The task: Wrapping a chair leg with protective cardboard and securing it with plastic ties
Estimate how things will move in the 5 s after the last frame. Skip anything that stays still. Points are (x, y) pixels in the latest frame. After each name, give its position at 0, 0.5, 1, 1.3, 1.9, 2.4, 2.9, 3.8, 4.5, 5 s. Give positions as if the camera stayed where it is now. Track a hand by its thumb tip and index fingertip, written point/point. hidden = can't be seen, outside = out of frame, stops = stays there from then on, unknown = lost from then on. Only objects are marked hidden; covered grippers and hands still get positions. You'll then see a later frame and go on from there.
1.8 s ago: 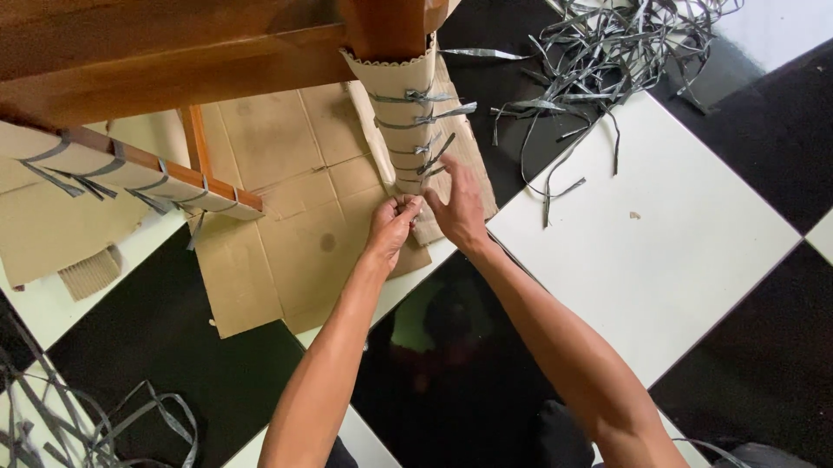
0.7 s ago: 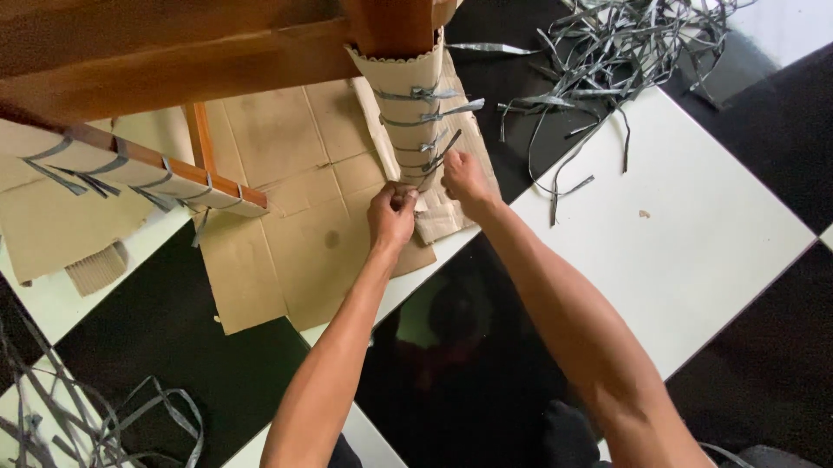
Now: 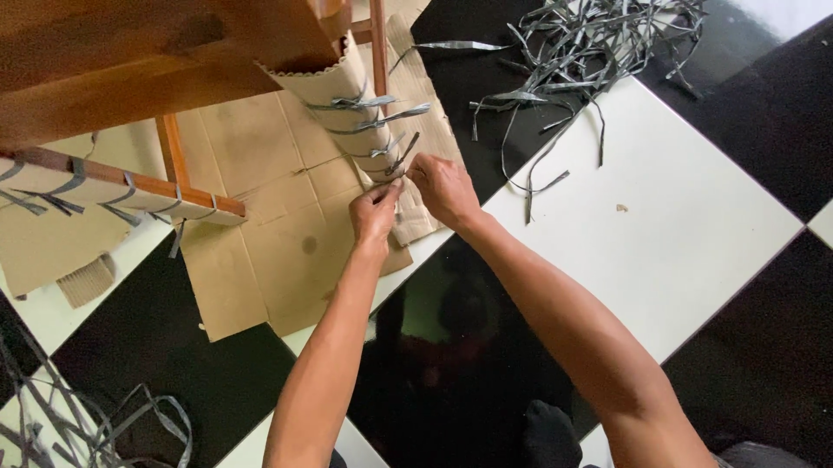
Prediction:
right hand: (415, 173)/(415, 178) (413, 174)/(416, 184) (407, 195)/(405, 208) (408, 191)/(409, 188) (406, 184)/(407, 186) (410, 182)/(407, 179) (410, 180)/(409, 177) (415, 178)/(415, 169) (410, 178)/(409, 173) (407, 180)/(409, 176)

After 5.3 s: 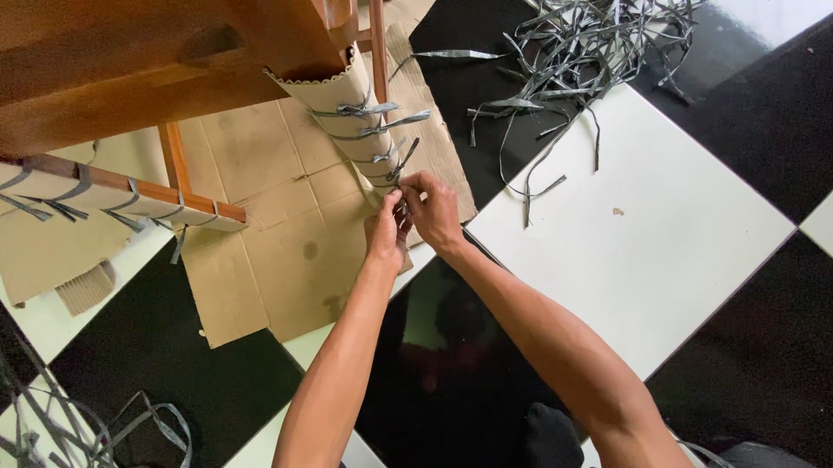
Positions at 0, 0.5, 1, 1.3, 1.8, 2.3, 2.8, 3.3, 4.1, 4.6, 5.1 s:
gray plastic tie: (398, 187) (395, 186) (400, 186) (398, 188) (397, 186) (400, 184) (404, 182) (404, 182) (439, 155) stops
left hand: (401, 193)/(400, 199) (396, 189)/(393, 198) (398, 194)/(397, 191) (397, 193)/(399, 193) (397, 191)/(402, 200) (398, 188)/(403, 197) (397, 191)/(400, 201) (406, 197)/(409, 206) (431, 223)/(432, 224) stops
right hand: (404, 189)/(399, 185) (401, 197)/(397, 188) (405, 188)/(402, 188) (404, 187)/(400, 188) (406, 183)/(402, 187) (420, 173)/(415, 181) (428, 176)/(427, 181) (438, 177)/(437, 184) (496, 180)/(495, 185) (488, 193)/(489, 196) (485, 196)/(486, 198)

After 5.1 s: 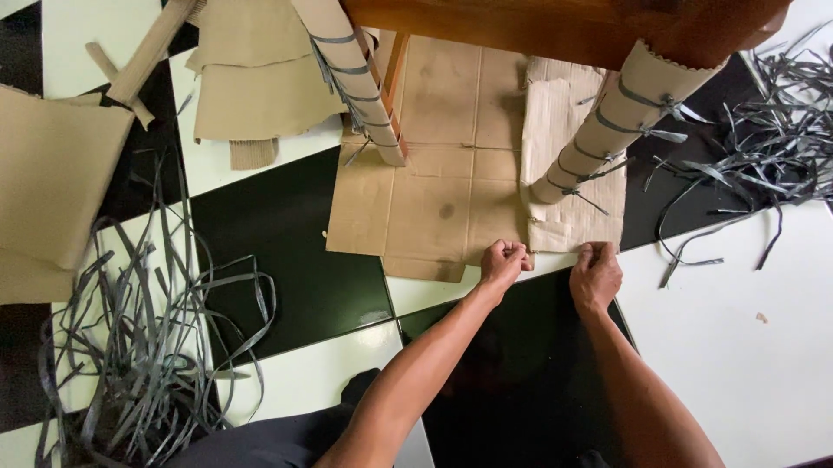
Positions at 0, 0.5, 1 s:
left hand: (524, 254)/(525, 250) (516, 249)/(514, 247) (503, 244)/(503, 247)

